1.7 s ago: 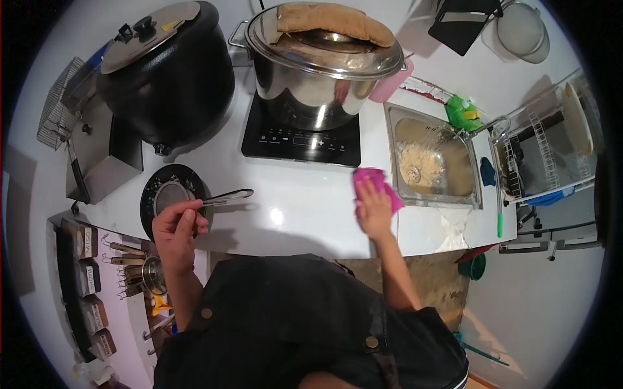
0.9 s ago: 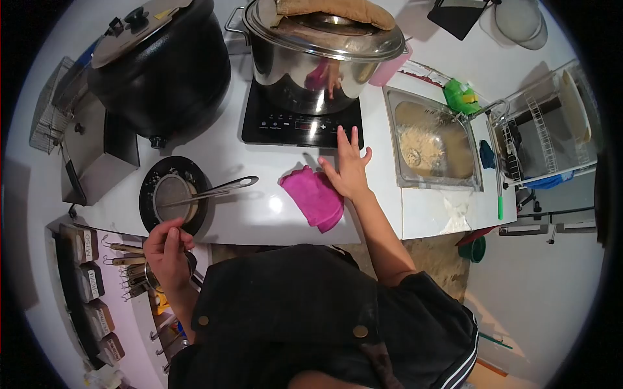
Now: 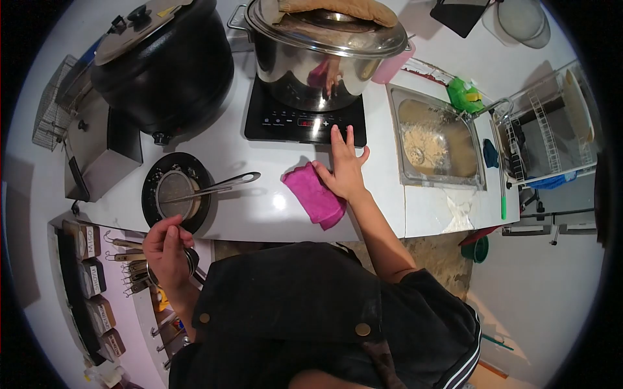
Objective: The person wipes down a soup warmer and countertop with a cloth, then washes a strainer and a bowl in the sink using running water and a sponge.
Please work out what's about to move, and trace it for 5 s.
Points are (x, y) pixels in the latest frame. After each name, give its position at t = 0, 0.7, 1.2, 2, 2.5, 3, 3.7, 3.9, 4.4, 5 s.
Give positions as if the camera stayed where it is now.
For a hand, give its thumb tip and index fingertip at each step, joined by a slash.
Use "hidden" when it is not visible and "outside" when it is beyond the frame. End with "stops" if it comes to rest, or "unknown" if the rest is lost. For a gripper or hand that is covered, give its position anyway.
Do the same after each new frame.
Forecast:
left hand: (170, 226)/(176, 216) (168, 237)/(172, 226) (157, 240)/(161, 228) (155, 236)/(160, 226) (153, 238)/(157, 227) (150, 239)/(153, 229) (134, 234)/(139, 224) (130, 231)/(133, 221) (101, 220)/(101, 211) (135, 234)/(142, 221)

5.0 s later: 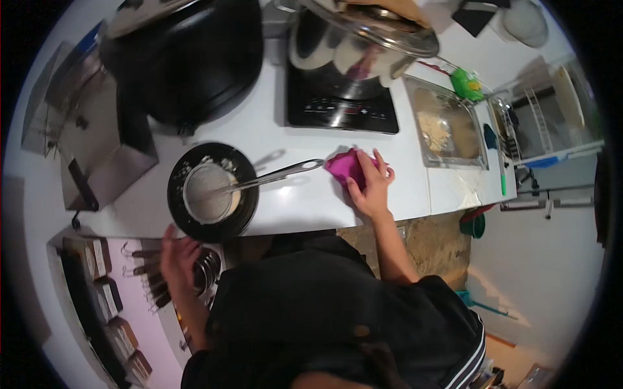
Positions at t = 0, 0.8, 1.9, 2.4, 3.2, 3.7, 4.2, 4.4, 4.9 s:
black bowl: (212, 193) (318, 225) (461, 154) (475, 160) (465, 251) (459, 215) (464, 204) (463, 205) (459, 213)
metal mesh strainer: (212, 192) (284, 213) (473, 135) (492, 146) (520, 216) (537, 217) (531, 210) (531, 206) (522, 193)
left hand: (167, 242)/(170, 225) (311, 265)/(308, 242) (452, 168)/(452, 165) (473, 182)/(468, 169) (457, 272)/(457, 262) (454, 228)/(452, 224) (465, 195)/(457, 195) (464, 197)/(458, 198) (453, 228)/(453, 226)
right hand: (349, 181)/(360, 152) (377, 223)/(370, 215) (499, 177)/(498, 166) (512, 180)/(508, 174) (521, 241)/(518, 236) (534, 239)/(532, 234) (532, 231)/(529, 227) (532, 229)/(529, 224) (527, 217)/(524, 212)

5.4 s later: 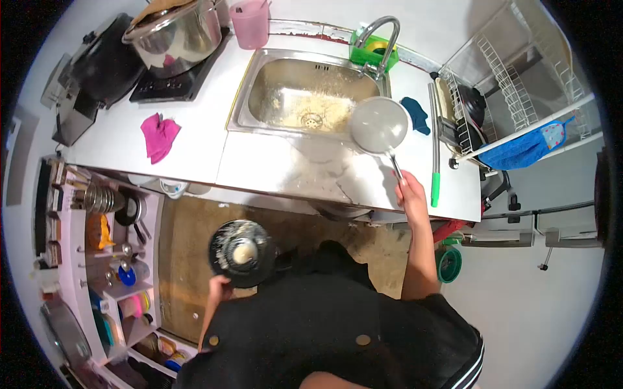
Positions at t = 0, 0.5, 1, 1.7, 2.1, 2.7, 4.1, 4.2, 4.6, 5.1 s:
black bowl: (241, 253) (160, 191) (246, 95) (285, 85) (318, 102) (319, 101) (314, 82) (306, 80) (303, 89) (307, 86)
metal mesh strainer: (379, 126) (324, 91) (321, 90) (328, 57) (316, 69) (324, 64) (327, 54) (325, 52) (320, 52) (319, 45)
left hand: (225, 279)/(226, 278) (149, 230)/(151, 211) (213, 116)/(226, 106) (269, 91)/(276, 92) (302, 98)/(306, 104) (301, 106)/(306, 105) (292, 77)/(299, 83) (284, 79)/(292, 85) (289, 101)/(298, 103) (309, 105)/(318, 107)
right hand: (401, 179)/(392, 173) (356, 85)/(356, 82) (352, 79)/(351, 78) (353, 67)/(357, 66) (341, 78)/(344, 77) (357, 81)/(359, 82) (358, 70)/(359, 70) (357, 69)/(358, 70) (349, 72)/(349, 70) (341, 70)/(343, 71)

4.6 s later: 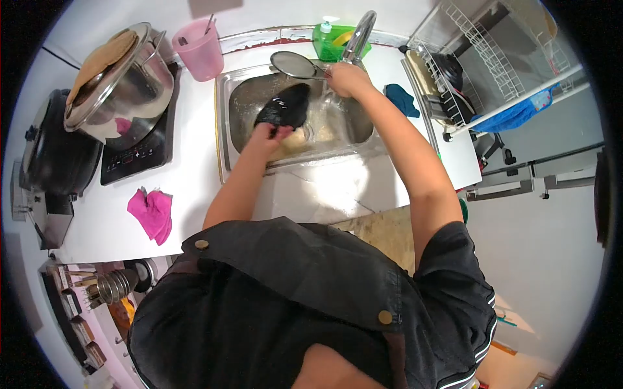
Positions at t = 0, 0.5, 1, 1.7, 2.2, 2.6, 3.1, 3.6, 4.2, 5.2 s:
black bowl: (283, 108) (287, 103) (310, 107) (321, 103) (329, 103) (334, 102) (273, 117) (311, 107) (329, 124) (325, 128)
metal mesh strainer: (295, 65) (292, 58) (302, 55) (293, 56) (300, 46) (304, 46) (301, 50) (304, 80) (331, 118) (321, 131)
left hand: (274, 125)/(282, 123) (296, 125)/(304, 122) (300, 123)/(305, 122) (300, 109)/(300, 98) (320, 98)/(317, 101) (316, 99)/(314, 100) (263, 105)/(285, 99) (287, 118)/(290, 117) (310, 120)/(306, 125) (318, 130)/(317, 135)
right hand: (334, 81)/(331, 77) (325, 81)/(325, 80) (334, 78)/(333, 80) (320, 79)/(322, 81) (326, 77)/(333, 76) (330, 76)/(338, 73) (323, 80)/(325, 82) (316, 87)/(323, 83) (346, 108)/(347, 108) (320, 93)/(322, 96)

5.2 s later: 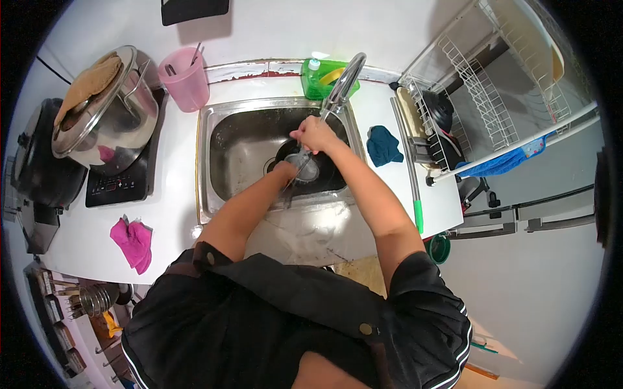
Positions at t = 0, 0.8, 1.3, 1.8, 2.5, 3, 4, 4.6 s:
green soap dispenser caddy: (327, 79) (329, 79) (313, 79) (271, 125) (302, 146) (279, 141) (273, 108) (280, 129)
yellow and green sponge: (332, 76) (332, 76) (316, 74) (271, 122) (286, 143) (301, 132) (312, 154) (292, 125)
left hand: (298, 170)/(298, 175) (318, 76)/(303, 58) (307, 80)/(291, 81) (256, 129)/(242, 123) (282, 155)/(271, 141) (265, 151)/(250, 129) (262, 121)/(263, 89) (271, 134)/(260, 117)
right hand: (301, 139)/(303, 142) (320, 85)/(320, 84) (328, 103)/(327, 109) (317, 112)/(313, 112) (287, 157)/(288, 138) (289, 131)/(294, 120) (322, 159)/(305, 150) (296, 132)/(294, 116)

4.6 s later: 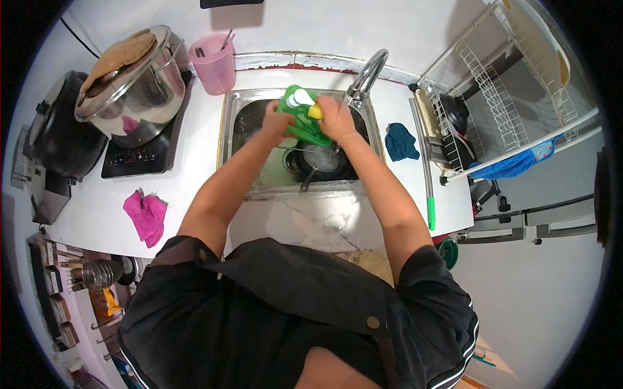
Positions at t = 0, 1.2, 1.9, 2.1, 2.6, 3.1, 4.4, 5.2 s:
green soap dispenser caddy: (304, 117) (335, 150) (294, 126) (287, 124) (300, 130) (301, 125) (290, 119) (300, 135)
yellow and green sponge: (315, 113) (327, 102) (338, 139) (334, 141) (344, 119) (346, 135) (350, 119) (308, 134)
left hand: (295, 119)/(285, 103) (321, 145)/(322, 145) (284, 134)/(267, 114) (276, 133)/(260, 113) (286, 138)/(279, 126) (290, 135)/(276, 111) (278, 131)/(265, 109) (283, 144)/(277, 138)
right hand: (319, 120)/(319, 104) (321, 98)/(326, 89) (324, 139)/(325, 127) (324, 128)/(325, 126) (343, 106)/(344, 106) (339, 123)/(343, 117) (350, 122)/(356, 113) (355, 103)/(356, 105)

